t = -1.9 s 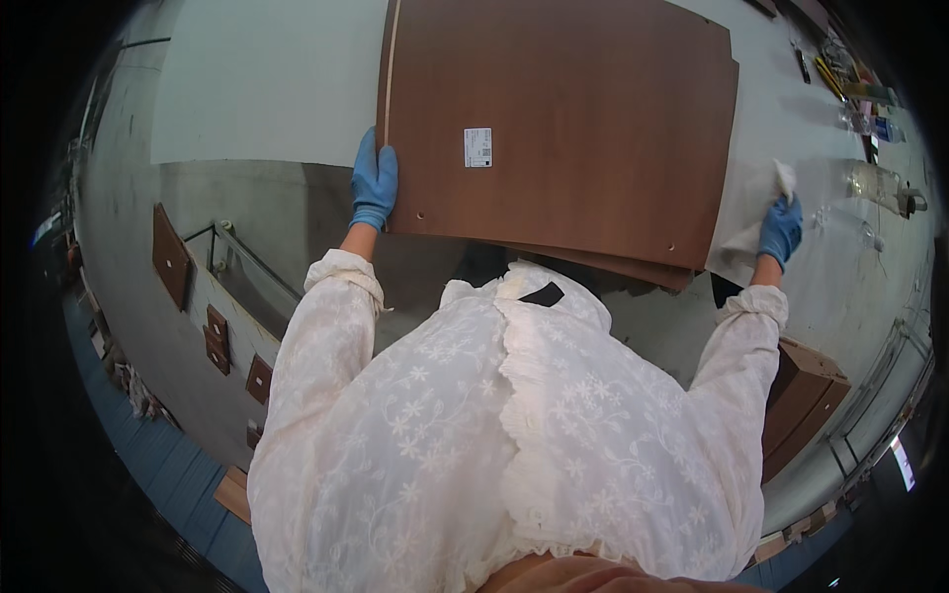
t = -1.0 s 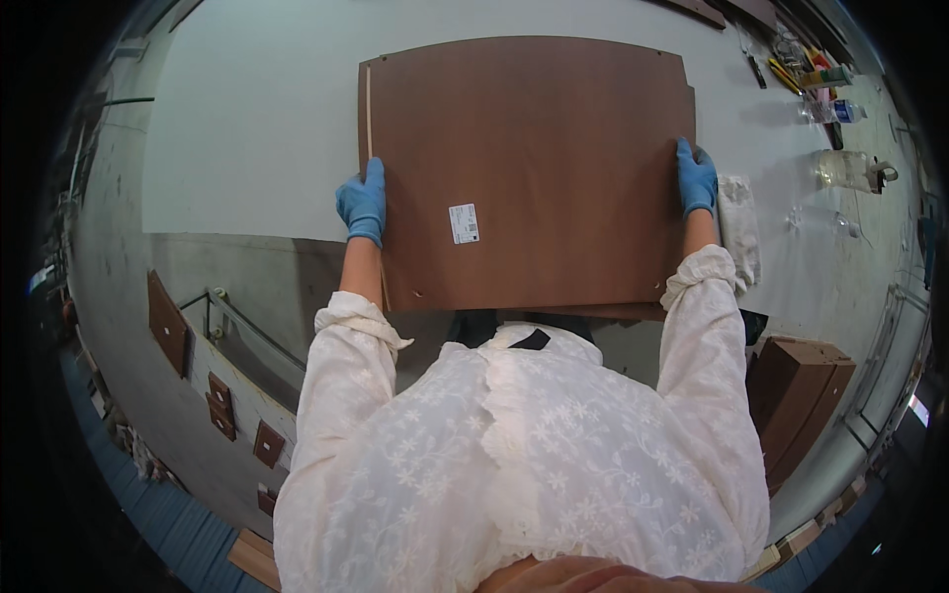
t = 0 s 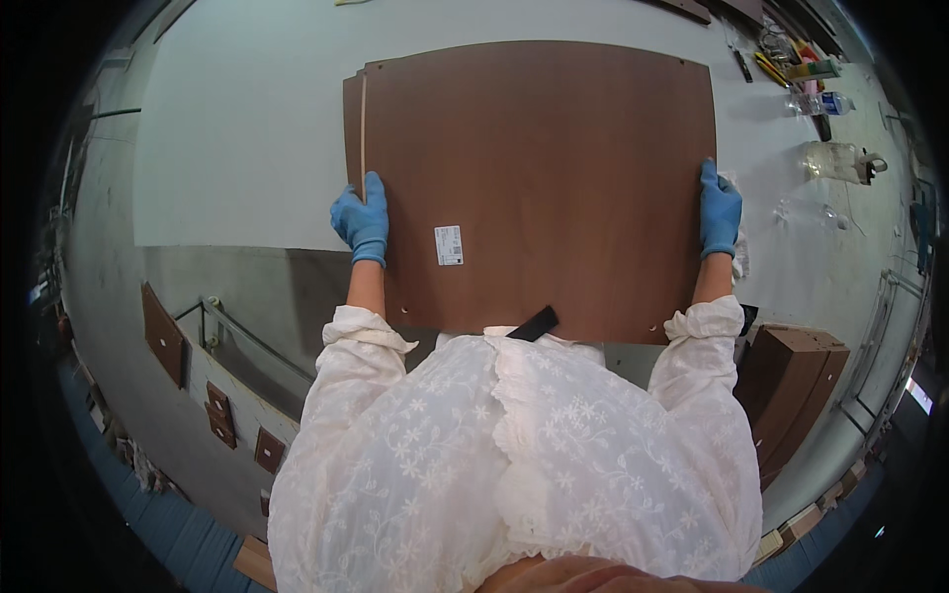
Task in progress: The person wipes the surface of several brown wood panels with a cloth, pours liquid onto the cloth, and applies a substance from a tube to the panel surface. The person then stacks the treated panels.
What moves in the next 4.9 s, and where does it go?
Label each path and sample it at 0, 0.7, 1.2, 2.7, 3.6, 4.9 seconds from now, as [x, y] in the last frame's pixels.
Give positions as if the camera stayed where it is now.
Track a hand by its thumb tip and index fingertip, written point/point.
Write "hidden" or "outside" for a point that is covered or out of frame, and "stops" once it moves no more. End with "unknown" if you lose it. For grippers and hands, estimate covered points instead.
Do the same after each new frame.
brown wood panel with groove: [534, 190] [533, 156] [579, 185] [523, 257] [667, 186] [667, 186]
white cloth: [740, 252] [740, 252] [740, 252] [740, 252] [794, 256] [849, 303]
left hand: [373, 174]/[352, 191] [228, 142]/[253, 123] [190, 181]/[220, 160] [363, 324]/[384, 307] [572, 218]/[551, 195] [806, 227]/[800, 195]
right hand: [702, 162]/[699, 188] [804, 130]/[803, 113] [828, 181]/[798, 153] [665, 285]/[662, 274] [716, 220]/[727, 202] [787, 287]/[779, 269]

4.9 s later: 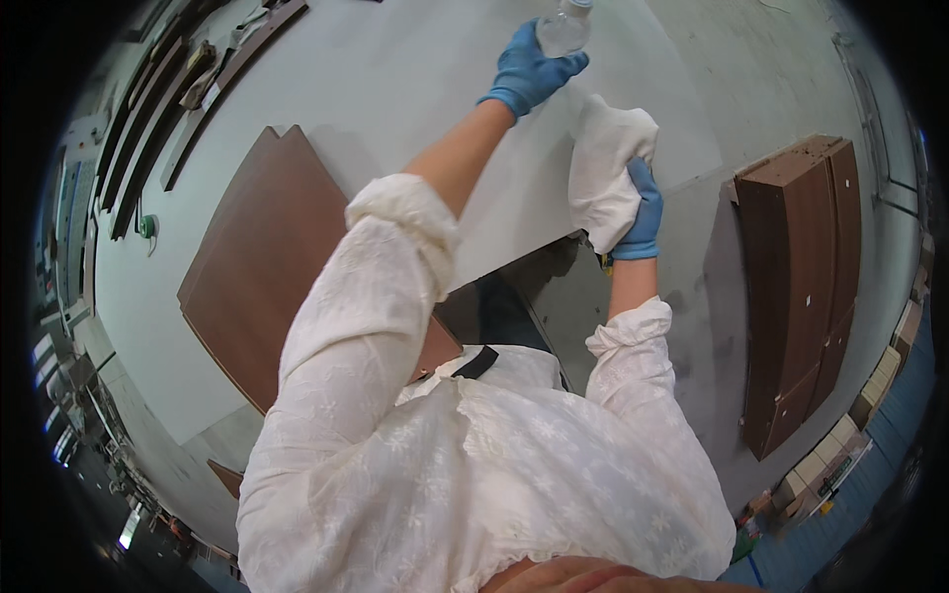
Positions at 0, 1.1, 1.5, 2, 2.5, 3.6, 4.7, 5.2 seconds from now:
brown wood panel with groove: [274, 259] [274, 259] [274, 259] [274, 259] [274, 259] [286, 326] [269, 344] [268, 351]
white cloth: [608, 170] [503, 181] [504, 192] [491, 184] [553, 149] [278, 152] [259, 223] [260, 232]
clear plastic bottle with white cap: [564, 30] [447, 280] [426, 276] [435, 266] [405, 119] [425, 108] stops
left hand: [587, 65]/[553, 33] [467, 237]/[486, 272] [443, 228]/[467, 264] [452, 239]/[460, 241] [434, 138]/[392, 96] [299, 353]/[261, 348] stops
right hand: [636, 162]/[617, 144] [533, 163]/[509, 156] [530, 170]/[503, 168] [519, 160]/[491, 160] [587, 139]/[555, 127] [275, 177]/[259, 162] [244, 234]/[230, 223] [254, 254]/[239, 237]

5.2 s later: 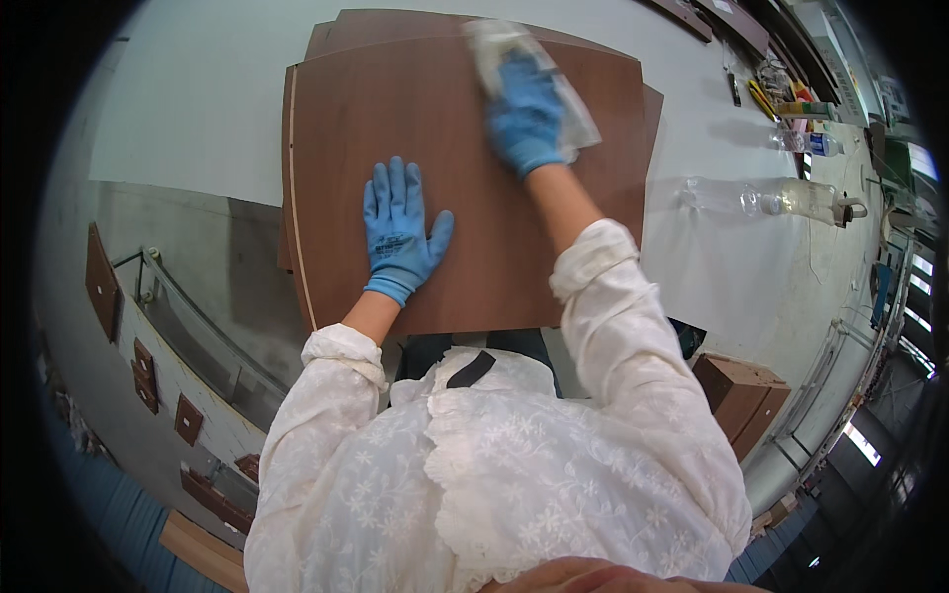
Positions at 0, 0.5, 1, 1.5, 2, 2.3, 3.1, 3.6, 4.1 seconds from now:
brown wood panel with groove: [467, 185] [469, 186] [469, 184] [467, 184] [451, 176] [443, 173] [426, 199] [429, 202] [456, 192]
white cloth: [529, 86] [487, 113] [487, 113] [487, 113] [610, 82] [467, 85] [313, 99] [463, 209] [325, 300]
left hand: [443, 215]/[410, 165] [442, 215]/[409, 166] [442, 216]/[410, 166] [442, 217]/[409, 167] [447, 216]/[412, 166] [444, 223]/[412, 173] [334, 297]/[334, 300] [271, 314]/[329, 288] [278, 305]/[328, 280]
right hand: [507, 92]/[515, 64] [633, 84]/[635, 88] [628, 78]/[632, 84] [612, 76]/[623, 75] [570, 82]/[598, 62] [457, 117]/[467, 79] [292, 100]/[280, 79] [473, 258]/[473, 223] [345, 331]/[324, 309]

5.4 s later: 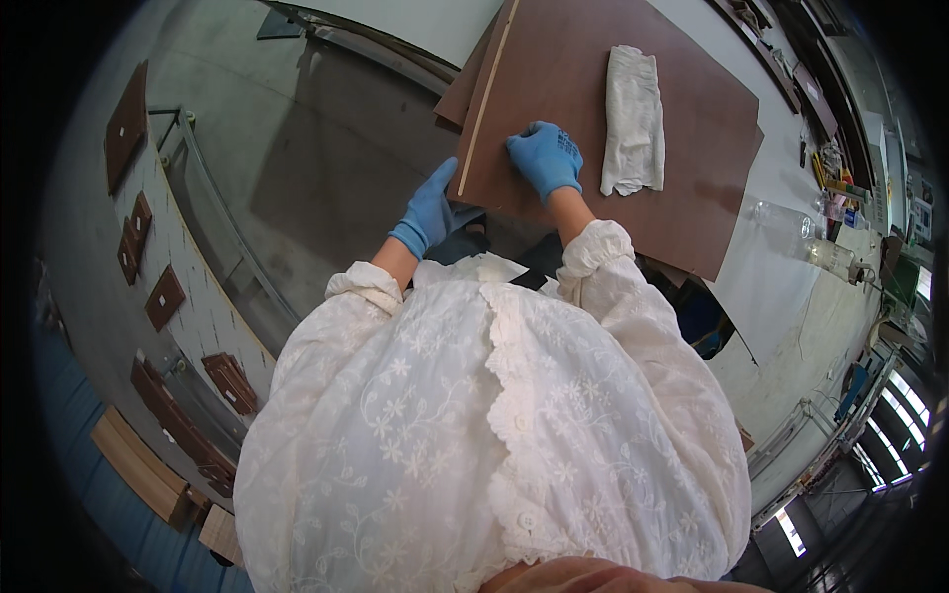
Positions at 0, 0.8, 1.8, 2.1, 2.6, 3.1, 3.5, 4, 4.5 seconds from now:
brown wood panel with groove: [596, 126] [595, 125] [619, 139] [619, 140] [637, 153] [639, 152] [637, 142] [645, 149] [659, 147]
white cloth: [633, 122] [633, 122] [500, 172] [612, 150] [706, 210] [507, 160] [549, 136] [720, 239] [756, 264]
left hand: [451, 160]/[470, 161] [457, 159]/[473, 161] [404, 157]/[468, 168] [407, 165]/[473, 177] [404, 165]/[459, 180] [407, 150]/[466, 160] [412, 150]/[466, 164] [445, 157]/[456, 156] [435, 157]/[440, 158]
right hand: [519, 145]/[524, 144] [523, 146]/[525, 144] [457, 220]/[450, 182] [553, 167]/[572, 127] [674, 203]/[693, 194] [482, 211]/[486, 168] [524, 168]/[516, 140] [706, 240]/[719, 233] [758, 266]/[772, 263]

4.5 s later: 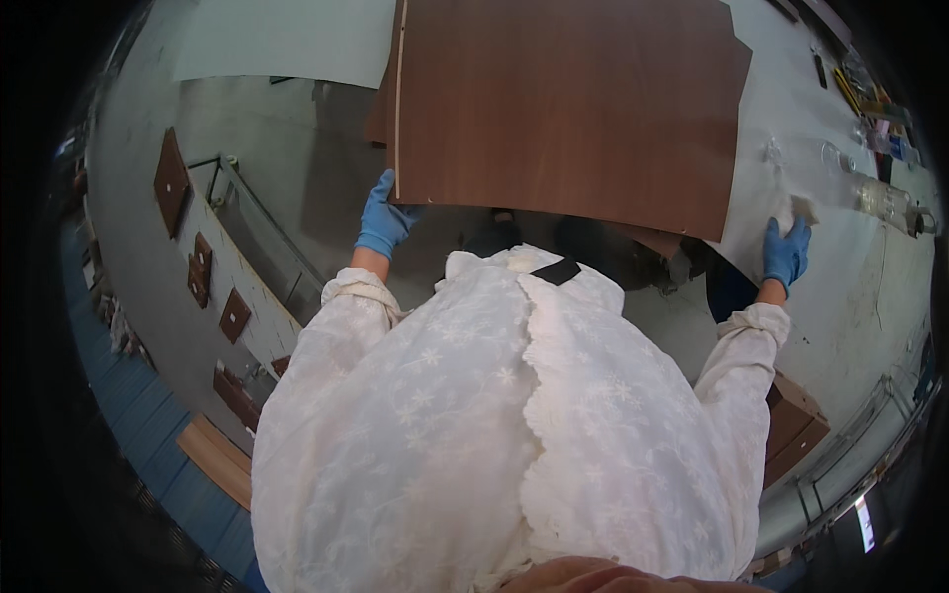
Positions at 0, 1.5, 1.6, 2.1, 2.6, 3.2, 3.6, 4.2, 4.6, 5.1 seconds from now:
brown wood panel with groove: [564, 101] [372, 19] [359, 17] [297, 24] [311, 22] [301, 32] stops
brown wood panel with notched corners: [377, 119] [377, 119] [377, 119] [377, 119] [377, 119] [377, 119] [562, 86] [520, 52] [481, 51] [505, 51]
white cloth: [786, 219] [772, 222] [772, 222] [772, 222] [772, 222] [785, 225] [796, 227] [509, 97] outside [411, 109]
left hand: [389, 173]/[402, 170] [273, 84]/[282, 111] [263, 86]/[273, 107] [300, 89]/[321, 81] [292, 90]/[304, 92] [332, 156]/[349, 169] [355, 146]/[380, 140] [386, 136]/[402, 139] [392, 136]/[404, 140] [347, 155]/[399, 145]
right hand: [787, 221]/[806, 216] [566, 10]/[565, 24] [529, 1]/[530, 15] [382, 32]/[390, 42] [468, 41]/[470, 32] [758, 219]/[782, 224] [789, 236]/[797, 238] [492, 144]/[492, 106] outside [403, 152]/[389, 119]

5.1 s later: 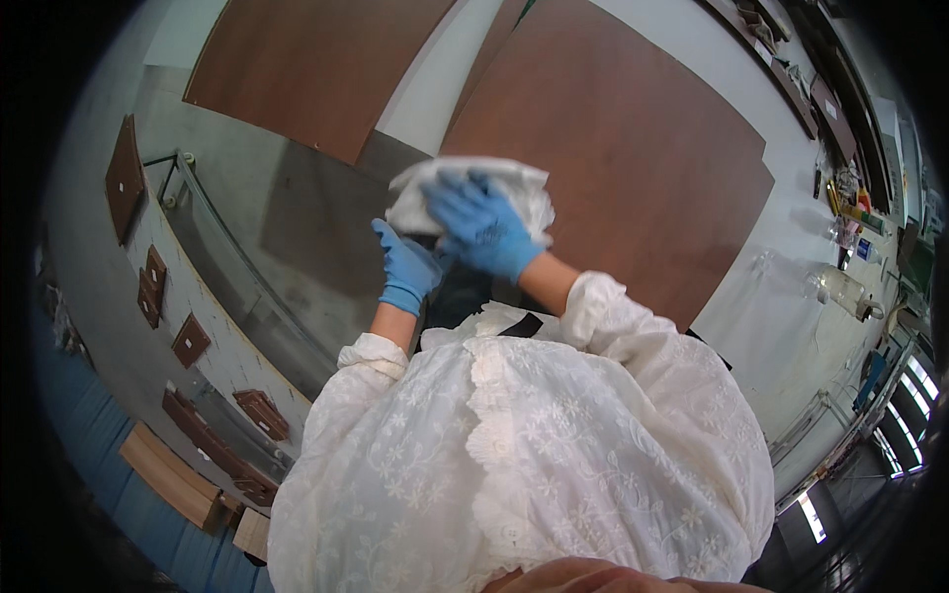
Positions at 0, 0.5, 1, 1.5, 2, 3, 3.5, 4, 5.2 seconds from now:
brown wood panel with notched corners: [601, 170] [603, 172] [601, 168] [605, 174] [597, 177] [597, 184] [606, 172] [588, 167] [623, 133]
white cloth: [474, 196] [516, 162] [765, 190] [540, 173] [731, 229] [737, 238] [752, 239] [753, 244] hidden
left hand: [372, 219]/[425, 208] [409, 203]/[428, 199] [408, 203]/[422, 202] [403, 197]/[421, 194] [407, 193]/[424, 193] [402, 187]/[414, 189] [389, 189]/[403, 187] [396, 184]/[393, 182] [402, 109]/[398, 133]
right hand: [449, 236]/[439, 195] [471, 200]/[474, 154] [743, 160]/[760, 164] [505, 204]/[511, 164] [696, 223]/[724, 212] [718, 242]/[737, 231] [736, 235]/[753, 231] [730, 225]/[716, 242] [838, 235]/[808, 241]

